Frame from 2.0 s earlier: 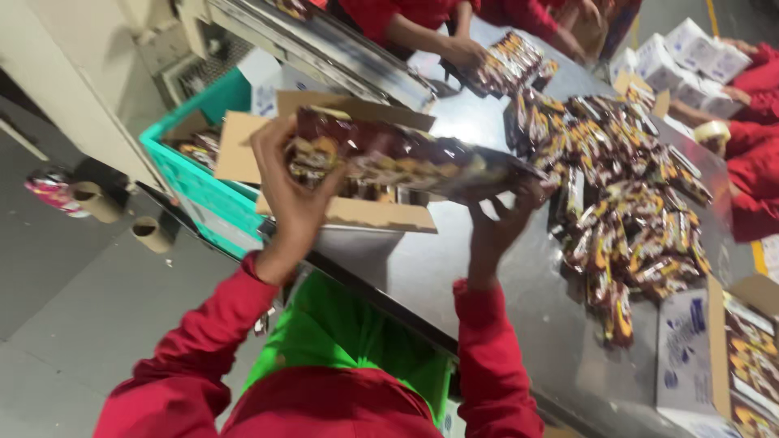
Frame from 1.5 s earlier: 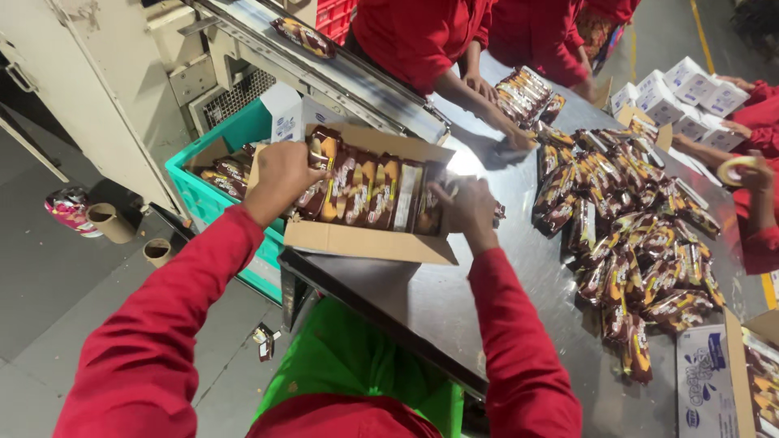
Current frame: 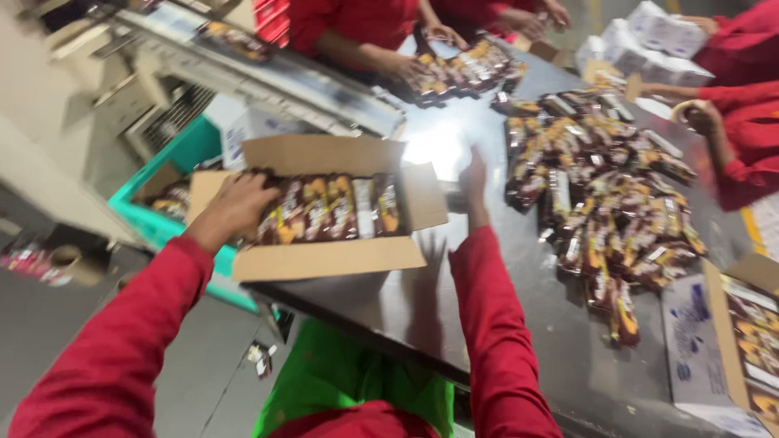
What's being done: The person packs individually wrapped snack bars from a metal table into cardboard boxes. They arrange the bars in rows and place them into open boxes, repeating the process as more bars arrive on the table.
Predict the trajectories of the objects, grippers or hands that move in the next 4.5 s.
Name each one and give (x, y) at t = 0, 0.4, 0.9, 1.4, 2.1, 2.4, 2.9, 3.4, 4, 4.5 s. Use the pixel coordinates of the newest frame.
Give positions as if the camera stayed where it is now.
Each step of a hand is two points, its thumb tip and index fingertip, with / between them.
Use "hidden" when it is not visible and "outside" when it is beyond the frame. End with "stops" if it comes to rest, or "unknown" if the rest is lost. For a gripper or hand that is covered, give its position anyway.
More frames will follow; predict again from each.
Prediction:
row of brown wrapped snack bars: (329, 209) (337, 171) (354, 203) stops
row of brown wrapped snack bars: hidden (571, 181) (565, 246) (522, 287) (498, 306) (495, 301) (482, 307) (479, 314) (481, 310) (475, 262)
brown wrapped snack bar: hidden hidden hidden (559, 272) (576, 288) (578, 283) (578, 283) (572, 317) (533, 328) (620, 270)
left hand: (252, 236)/(277, 196) (295, 199)/(289, 179) (435, 333)/(437, 308) (487, 293)/(476, 257) (473, 306)/(461, 266) (472, 294)/(457, 247) (461, 309)/(449, 278) (439, 302)/(415, 267) (443, 292)/(410, 286) (381, 249)/(326, 210)
right hand: (450, 177)/(455, 152) (535, 191)/(547, 188) (560, 239)/(592, 228) (504, 285)/(524, 270) (561, 318)/(581, 306) (537, 354)/(557, 330) (505, 312)/(520, 318) (556, 333)/(571, 323) (516, 328)/(543, 325) (529, 252)/(569, 249)

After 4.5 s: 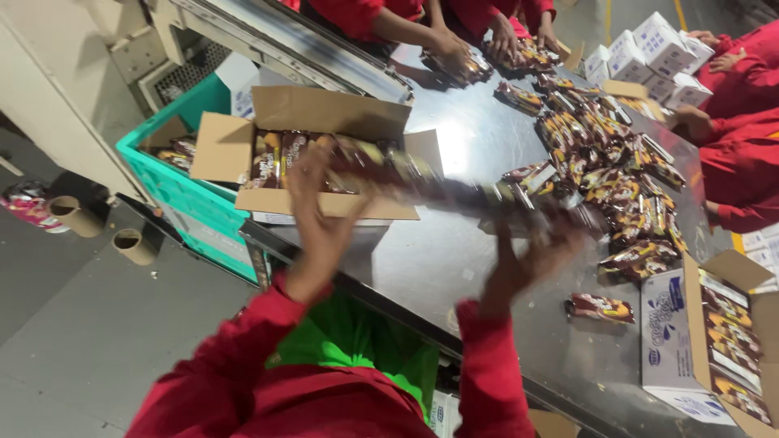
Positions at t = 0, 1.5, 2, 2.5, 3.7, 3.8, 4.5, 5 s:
open cardboard box: (323, 158) (297, 146) (374, 178) outside (778, 312) stops
open cardboard box: (549, 420) (549, 420) (549, 420) (549, 420) (549, 420) (560, 420) outside outside
row of brown wrapped snack bars: (450, 192) (310, 140) (402, 167) outside outside stops
brown wrapped snack bar: (572, 221) (375, 156) (468, 210) outside hidden hidden hidden hidden
left hand: (371, 197)/(328, 148) (220, 126)/(212, 100) (359, 132)/(357, 110) (689, 242)/(735, 214) outside outside outside (488, 419)/(499, 417)
right hand: (502, 222)/(536, 214) (398, 178)/(404, 174) (436, 226)/(420, 226) (587, 328)/(606, 340) outside outside outside outside

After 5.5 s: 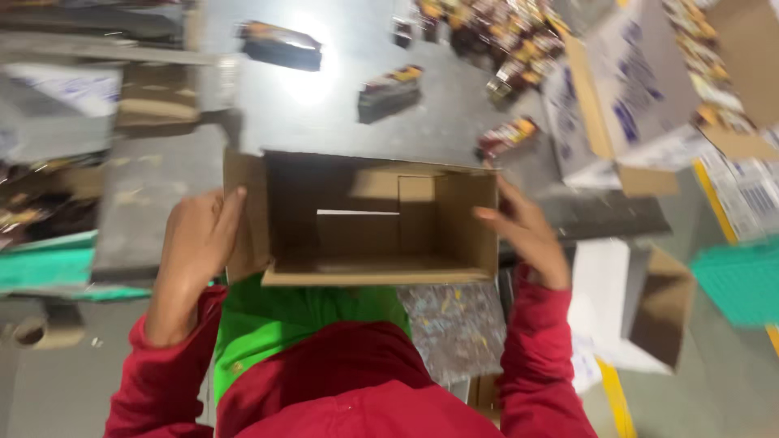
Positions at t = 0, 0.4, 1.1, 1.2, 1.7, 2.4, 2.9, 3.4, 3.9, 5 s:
open cardboard box: (371, 219) (251, 170) (217, 142) (221, 148) (233, 158) (68, 181) (72, 172) (134, 170) stops
brown wrapped snack bar: (508, 137) (508, 137) (508, 137) (508, 137) (508, 137) (508, 137) (508, 137) (510, 163) (372, 224) (372, 224)
row of brown wrapped snack bars: hidden hidden hidden hidden hidden hidden hidden hidden (514, 55) (456, 117)
left hand: (236, 189)/(228, 217) (122, 198)/(139, 203) (129, 136)/(61, 86) (134, 122)/(99, 93) (119, 122)/(111, 112) (130, 230)/(111, 225) (176, 194)/(150, 171) (357, 219)/(355, 188) (393, 161)/(372, 119) (390, 150)/(369, 107)
right hand: (493, 209)/(496, 173) (362, 132)/(366, 119) (289, 110)/(286, 50) (258, 157)/(233, 103) (262, 215)/(246, 181) (175, 197)/(163, 174) (295, 186)/(298, 161) (487, 130)/(517, 121) (482, 86)/(498, 69) (448, 91)/(459, 77)

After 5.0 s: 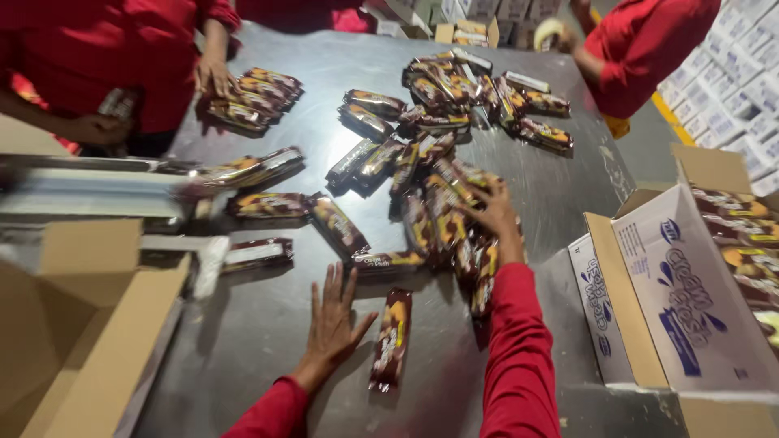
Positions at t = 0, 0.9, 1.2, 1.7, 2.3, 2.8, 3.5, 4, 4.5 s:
open cardboard box: (73, 341) (73, 341) (41, 403) (26, 428) outside stops
brown wrapped snack bar: (391, 339) (391, 339) (391, 339) (391, 339) (334, 304) (334, 309) (325, 309) (332, 303) (331, 310)
row of brown wrapped snack bars: (469, 237) outside outside outside outside outside outside outside outside
left hand: (375, 312)/(349, 267) outside outside/(86, 407) outside (274, 421)/(263, 389) outside/(267, 405) outside/(250, 413) outside/(278, 400) (334, 429)/(294, 383)
right hand: (458, 212)/(472, 191) (403, 432)/(426, 404) (405, 437)/(432, 409) outside/(425, 412) (375, 436)/(402, 398) (367, 411)/(393, 369) outside/(342, 418) (362, 410)/(374, 380) (368, 411)/(386, 381)

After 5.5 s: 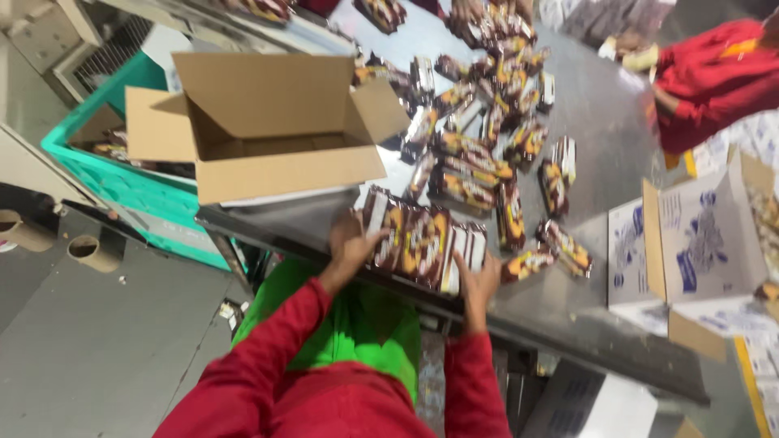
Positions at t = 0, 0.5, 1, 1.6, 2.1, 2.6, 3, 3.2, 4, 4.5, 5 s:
brown wrapped snack bar: (371, 221) (222, 113) (223, 138) hidden hidden hidden hidden hidden hidden hidden hidden
row of brown wrapped snack bars: (420, 243) (294, 120) (262, 124) (269, 153) (281, 160) (288, 138) stops
row of brown wrapped snack bars: hidden hidden hidden hidden hidden (435, 211) (406, 228) (414, 240) (428, 242) stops
brown wrapped snack bar: (565, 247) (565, 247) (565, 247) (565, 247) (565, 247) (565, 247) (565, 247) (565, 247) (565, 247) (564, 231) (481, 252)
left hand: (394, 228)/(366, 221) (260, 136)/(192, 105) (241, 151)/(197, 134) (254, 177)/(245, 164) (301, 188)/(291, 182) (385, 222)/(388, 202) (396, 212)/(397, 183) (390, 228)/(385, 206) (417, 244)/(404, 204) (411, 240)/(398, 207) (406, 247)/(392, 209)
right hand: (456, 255)/(484, 251) (389, 137)/(453, 114) (354, 133)/(379, 112) (320, 160)/(296, 145) (314, 163)/(316, 162) (445, 197)/(466, 183) (439, 214)/(460, 203) (436, 241)/(464, 229) (454, 253)/(462, 237) (552, 236)/(572, 229) (461, 261)/(490, 249)

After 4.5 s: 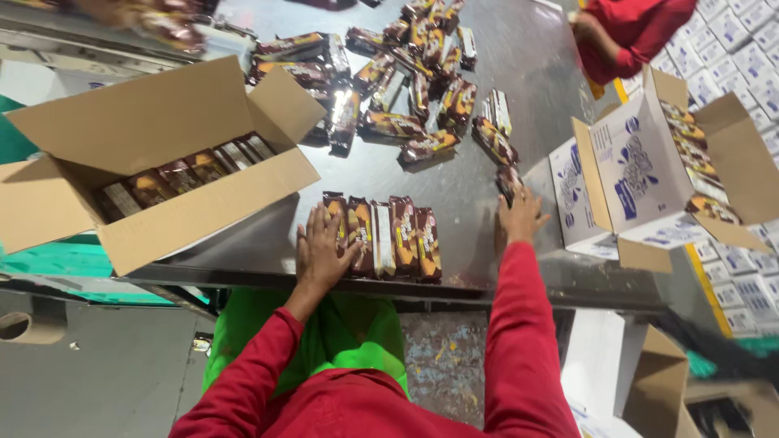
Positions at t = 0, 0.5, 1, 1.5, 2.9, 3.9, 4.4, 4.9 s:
row of brown wrapped snack bars: (381, 237) (381, 236) (383, 234) (242, 170) (156, 171) (153, 177) stops
brown wrapped snack bar: (511, 189) (434, 237) (430, 242) (354, 148) hidden (237, 152) stops
bunch of brown wrapped snack bars: hidden hidden hidden hidden (289, 95) (291, 78) (329, 179) (367, 206)
left hand: (360, 244)/(337, 211) (357, 250)/(332, 214) (350, 238)/(332, 227) (165, 230)/(25, 227) (149, 183)/(139, 156) (329, 235)/(304, 190) (329, 219)/(312, 191) (343, 237)/(326, 229)
right hand: (501, 195)/(518, 182) (417, 249)/(443, 228) (421, 240)/(440, 235) (325, 163)/(365, 130) (208, 137)/(204, 116) (274, 83)/(283, 67) (337, 178)/(363, 152) (392, 181)/(429, 182)

